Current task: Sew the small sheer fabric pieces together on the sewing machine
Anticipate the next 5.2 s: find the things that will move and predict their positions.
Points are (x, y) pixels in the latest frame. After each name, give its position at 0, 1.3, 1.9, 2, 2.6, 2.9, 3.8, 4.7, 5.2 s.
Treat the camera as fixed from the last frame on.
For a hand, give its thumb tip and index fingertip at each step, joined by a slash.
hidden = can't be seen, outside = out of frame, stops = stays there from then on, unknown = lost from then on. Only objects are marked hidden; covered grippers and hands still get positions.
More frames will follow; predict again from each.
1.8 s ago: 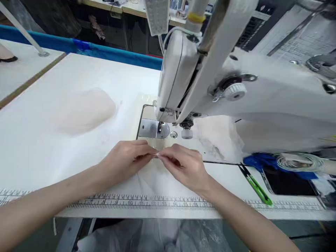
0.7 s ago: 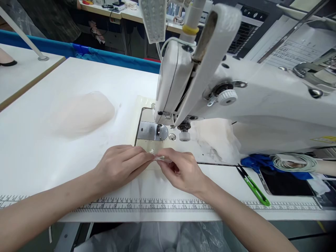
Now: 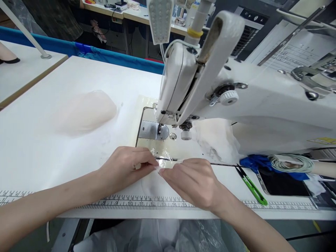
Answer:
sheer pale pink fabric piece: (156, 175) (160, 147) (161, 144) (161, 144) (161, 143) (161, 144) (161, 143) (160, 140) (160, 138)
left hand: (155, 164)/(156, 169) (156, 152)/(161, 145) (156, 148)/(161, 140) (157, 149)/(162, 140) (157, 148)/(162, 139) (157, 148)/(162, 139) (154, 145)/(163, 144) (157, 151)/(163, 140) (155, 152)/(162, 142)
right hand: (169, 174)/(167, 182) (162, 145)/(163, 138) (165, 141)/(164, 130) (165, 141)/(165, 130) (166, 141)/(165, 133) (167, 143)/(167, 142) (170, 147)/(167, 152) (174, 142)/(164, 142) (174, 145)/(162, 141)

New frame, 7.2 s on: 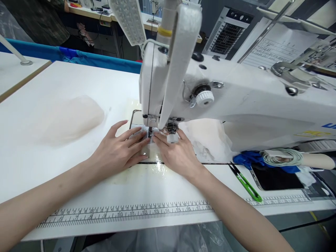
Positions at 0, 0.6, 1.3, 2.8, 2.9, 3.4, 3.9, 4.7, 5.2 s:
left hand: (146, 152)/(151, 141) (138, 150)/(138, 141) (143, 151)/(149, 142) (145, 156)/(151, 143) (143, 154)/(150, 146) (149, 142)/(150, 136) (142, 155)/(152, 147) (142, 152)/(151, 144) (140, 158)/(148, 149)
right hand: (162, 146)/(155, 141) (174, 141)/(161, 144) (160, 150)/(150, 151) (163, 147)/(152, 144) (162, 145)/(151, 142) (155, 137)/(156, 139) (154, 152)/(151, 150) (154, 153)/(151, 149) (163, 147)/(151, 145)

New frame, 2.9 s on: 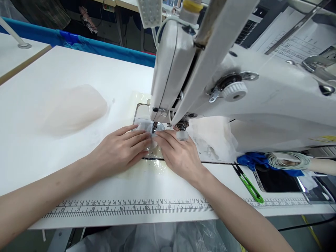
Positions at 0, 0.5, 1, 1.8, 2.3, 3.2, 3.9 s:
sheer pale pink fabric piece: (151, 134) (153, 135) (152, 136) (151, 132) (150, 133) (149, 126) (63, 172)
left hand: (147, 149)/(154, 142) (153, 138)/(154, 132) (147, 151)/(156, 143) (147, 148)/(156, 140) (144, 153)/(153, 145) (141, 137)/(146, 128) (76, 139)/(89, 143)
right hand: (167, 142)/(156, 138) (160, 133)/(161, 135) (159, 149)/(155, 146) (158, 149)/(155, 144) (168, 143)/(156, 140) (169, 140)/(160, 135) (95, 149)/(98, 159)

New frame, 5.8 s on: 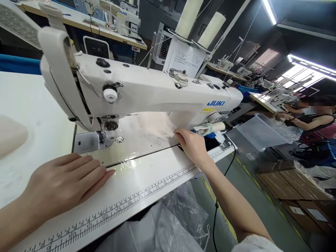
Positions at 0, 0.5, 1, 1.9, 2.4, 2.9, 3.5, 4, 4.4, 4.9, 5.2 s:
sheer pale pink fabric piece: (160, 127) (159, 131) (108, 164) (90, 161) (85, 168) (92, 165) (93, 210) (86, 221) (71, 222) (83, 190) (98, 174)
right hand: (178, 135)/(174, 134) (172, 130)/(168, 131) (94, 152)/(114, 165) (100, 177)/(99, 169) (99, 164)/(102, 169) (90, 170)/(101, 167) (116, 193)/(125, 194) (99, 193)/(109, 189) (91, 194)/(92, 183) (83, 166)/(97, 162) (101, 157)/(102, 158)

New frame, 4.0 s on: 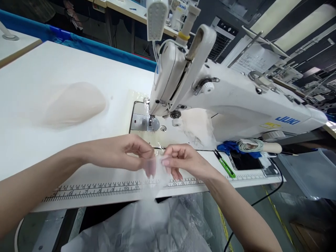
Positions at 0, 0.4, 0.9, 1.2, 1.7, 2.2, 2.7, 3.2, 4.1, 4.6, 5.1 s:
sheer pale pink fabric piece: (154, 183) (143, 179) (144, 159) (152, 151) (153, 148) (152, 149) (153, 149) (155, 157) (152, 140) (152, 136) (153, 135)
left hand: (143, 168)/(138, 174) (142, 162)/(132, 166) (154, 144)/(144, 139) (151, 136)/(152, 137) (150, 139)/(151, 139) (148, 137)/(146, 142) (151, 138)/(147, 140) (152, 146)/(152, 149) (145, 142)/(151, 140) (149, 139)/(155, 130) (151, 139)/(155, 129)
right hand: (163, 166)/(164, 167) (156, 165)/(152, 157) (150, 140)/(154, 141) (158, 138)/(157, 139) (158, 140)/(155, 139) (158, 141)/(156, 139) (158, 142)/(154, 140) (159, 152)/(161, 157) (151, 129)/(153, 134) (156, 135)/(154, 129) (157, 133)/(155, 128)

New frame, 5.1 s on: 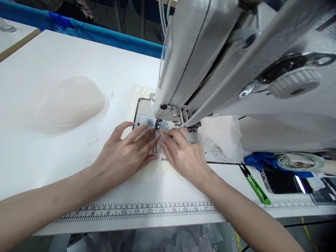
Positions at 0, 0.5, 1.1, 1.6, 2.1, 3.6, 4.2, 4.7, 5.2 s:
sheer pale pink fabric piece: (159, 144) (158, 143) (159, 142) (157, 145) (160, 144) (156, 143) (155, 137) (154, 137) (156, 132)
left hand: (155, 150)/(161, 137) (155, 150)/(162, 137) (151, 148)/(158, 140) (144, 156)/(145, 161) (146, 138)/(154, 141) (144, 152)/(160, 142) (143, 153)/(159, 147) (143, 154)/(158, 145) (145, 148)/(157, 140)
right hand: (164, 141)/(161, 133) (168, 142)/(162, 135) (170, 138)/(165, 133) (155, 177)/(162, 156) (173, 148)/(164, 147) (169, 146)/(162, 152) (166, 150)/(160, 153) (166, 149)/(160, 152) (162, 147)/(159, 145)

